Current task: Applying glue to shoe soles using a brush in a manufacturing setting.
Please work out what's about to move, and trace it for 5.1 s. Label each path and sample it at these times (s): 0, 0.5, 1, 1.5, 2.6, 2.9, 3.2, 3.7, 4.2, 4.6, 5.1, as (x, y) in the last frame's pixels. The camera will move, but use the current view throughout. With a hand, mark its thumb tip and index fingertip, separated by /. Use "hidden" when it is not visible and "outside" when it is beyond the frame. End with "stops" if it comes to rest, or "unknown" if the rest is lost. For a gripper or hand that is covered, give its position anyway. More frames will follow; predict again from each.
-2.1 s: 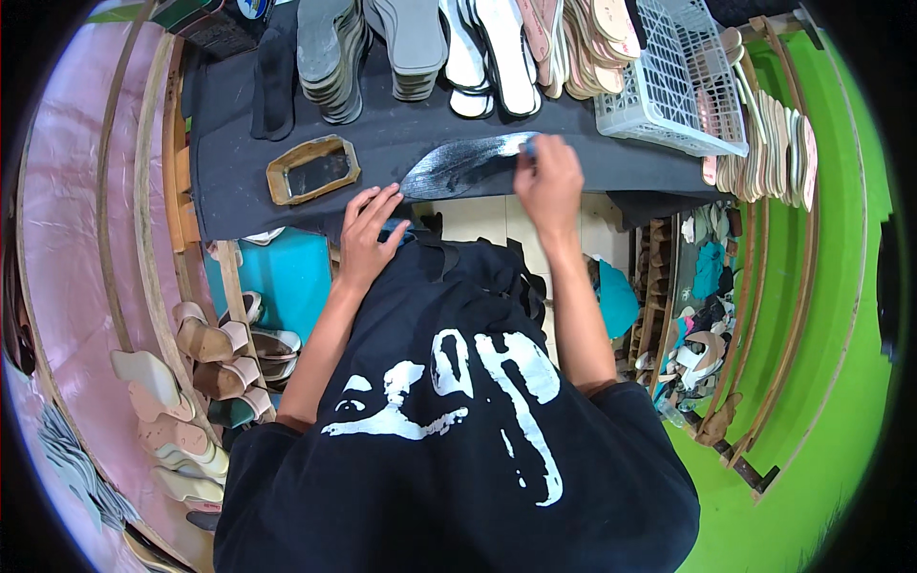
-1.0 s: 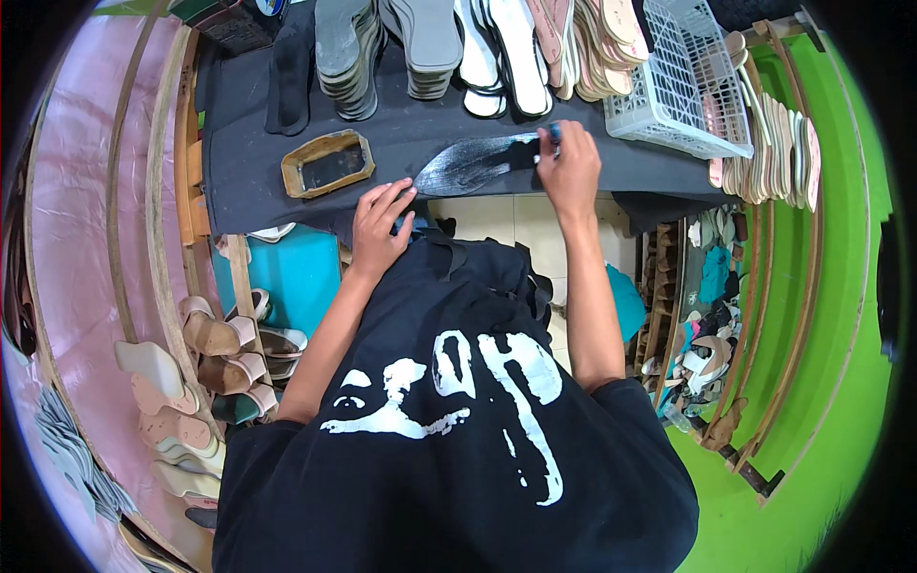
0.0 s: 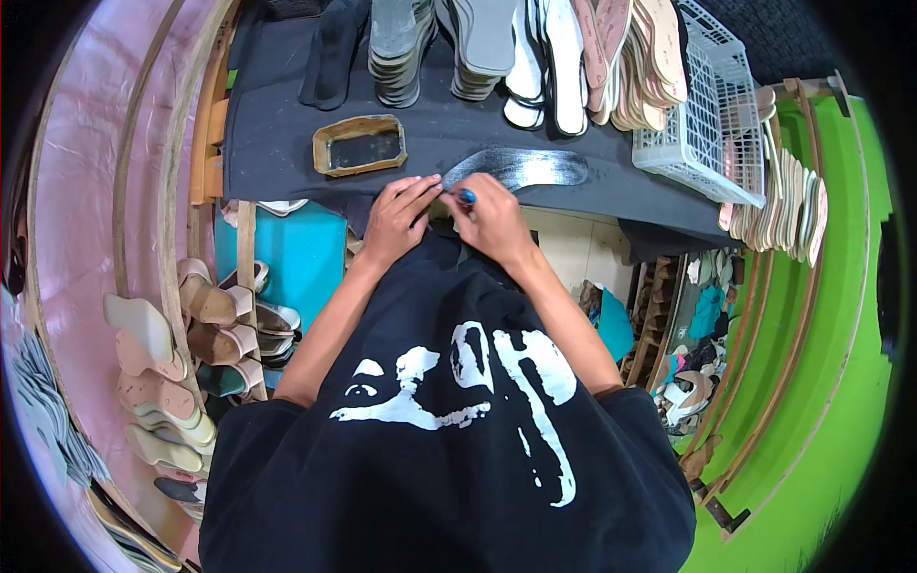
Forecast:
blue-handled glue brush: (464, 196) (476, 159) (465, 154) (488, 146) (400, 136) (400, 129) (405, 123) stops
black shoe sole: (519, 168) (522, 162) (526, 162) (544, 164) (530, 160) (530, 160) (530, 160) (524, 168) (530, 168) (576, 161) (694, 67)
left hand: (425, 212)/(439, 187) (422, 210)/(439, 185) (423, 213)/(437, 180) (424, 209)/(439, 179) (332, 176)/(309, 154) (322, 180)/(306, 160) (385, 201)/(384, 179) (464, 207)/(446, 154) (457, 205)/(445, 160) (503, 199)/(468, 140) outside
right hand: (453, 192)/(466, 190) (466, 168)/(482, 167) (452, 163)/(465, 158) (469, 152)/(483, 152) (379, 148)/(395, 135) (397, 147)/(414, 114) (485, 169)/(498, 147) (561, 199)/(579, 172) (563, 198)/(579, 163) (628, 192)/(642, 167) (721, 174)/(717, 155)

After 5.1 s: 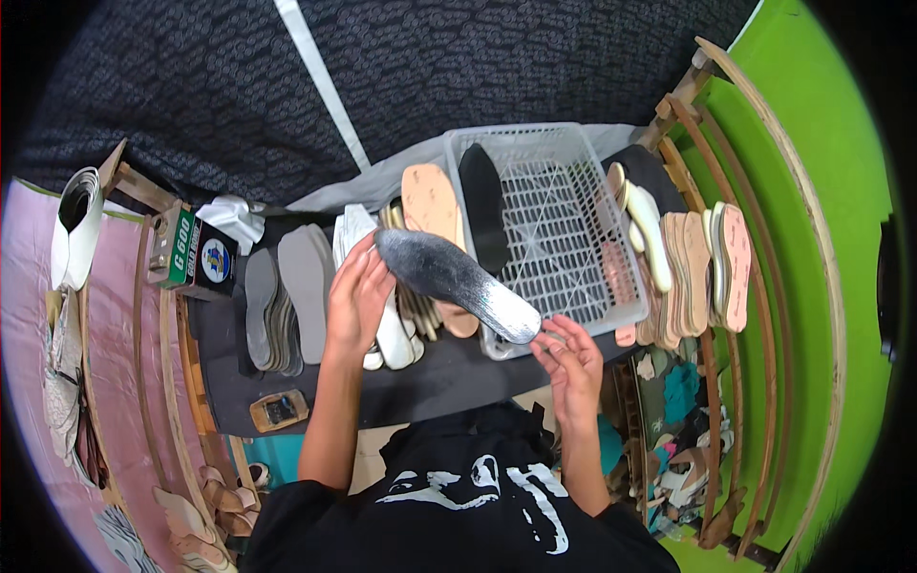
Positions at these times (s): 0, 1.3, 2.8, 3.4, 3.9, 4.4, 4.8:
black shoe sole: (456, 281) (485, 207) stops
black shoe sole: (247, 333) (247, 333) (247, 333) (255, 325) (238, 363) (294, 408) (400, 405)
left hand: (362, 251)/(384, 230) (412, 247)/(413, 231) (248, 407)/(248, 399) (255, 361)/(264, 350) (220, 357)/(247, 346) (227, 405)/(238, 375) (346, 420)/(335, 400)
right hand: (554, 343)/(556, 315) (506, 326)/(492, 315) (310, 471)/(289, 438) (264, 373)/(273, 352) (251, 391)/(261, 357) (374, 418)/(367, 394) (461, 398)/(460, 374)

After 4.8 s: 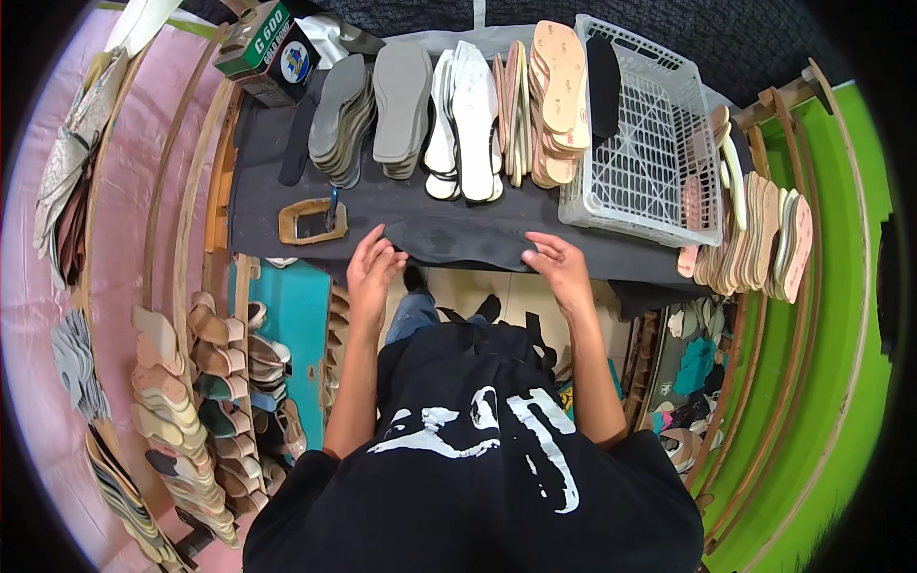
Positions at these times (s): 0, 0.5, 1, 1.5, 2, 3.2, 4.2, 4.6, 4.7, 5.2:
blue-handled glue brush: (332, 208) (332, 208) (332, 208) (329, 218) (316, 235) (495, 241) (487, 267) (465, 257) (443, 255) (440, 246)
black shoe sole: (458, 244) (449, 234) (424, 239) (438, 236) (438, 236) (450, 243) (449, 243) (447, 242) stops
left hand: (389, 248)/(382, 226) (396, 253)/(383, 220) (365, 249)/(359, 233) (331, 248)/(308, 203) (324, 250)/(305, 207) (404, 274)/(403, 242) (384, 299)/(397, 267) stops
right hand: (522, 258)/(526, 236) (500, 254)/(505, 222) (444, 247)/(448, 215) (341, 222)/(343, 212) (330, 240)/(332, 227) (482, 245)/(488, 243) (470, 261)/(478, 259) (454, 256)/(462, 253) (438, 256)/(446, 252) (433, 249)/(441, 247)

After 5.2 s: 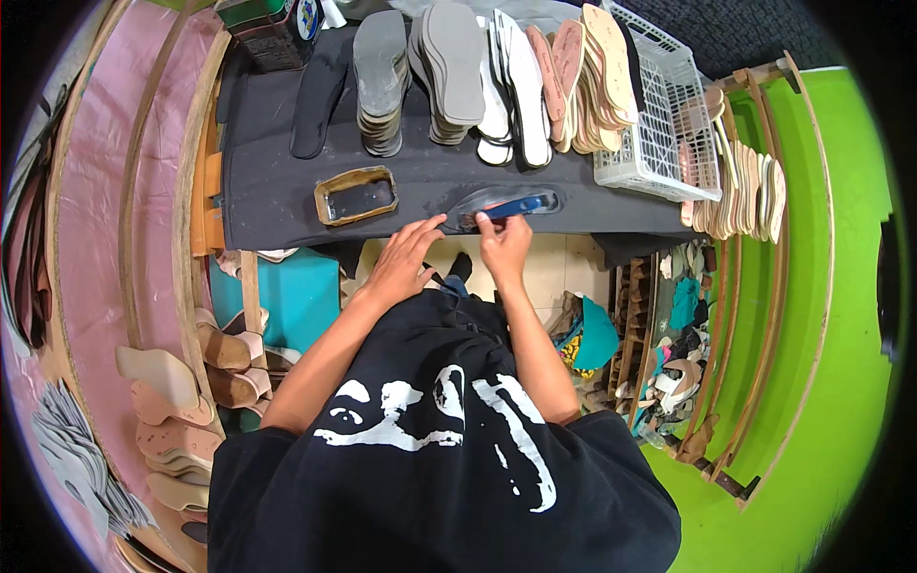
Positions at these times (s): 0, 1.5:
blue-handled glue brush: (503, 211) (485, 195)
left hand: (430, 272)/(441, 236) (425, 253)/(426, 240)
right hand: (482, 215)/(488, 212) (465, 202)/(469, 199)

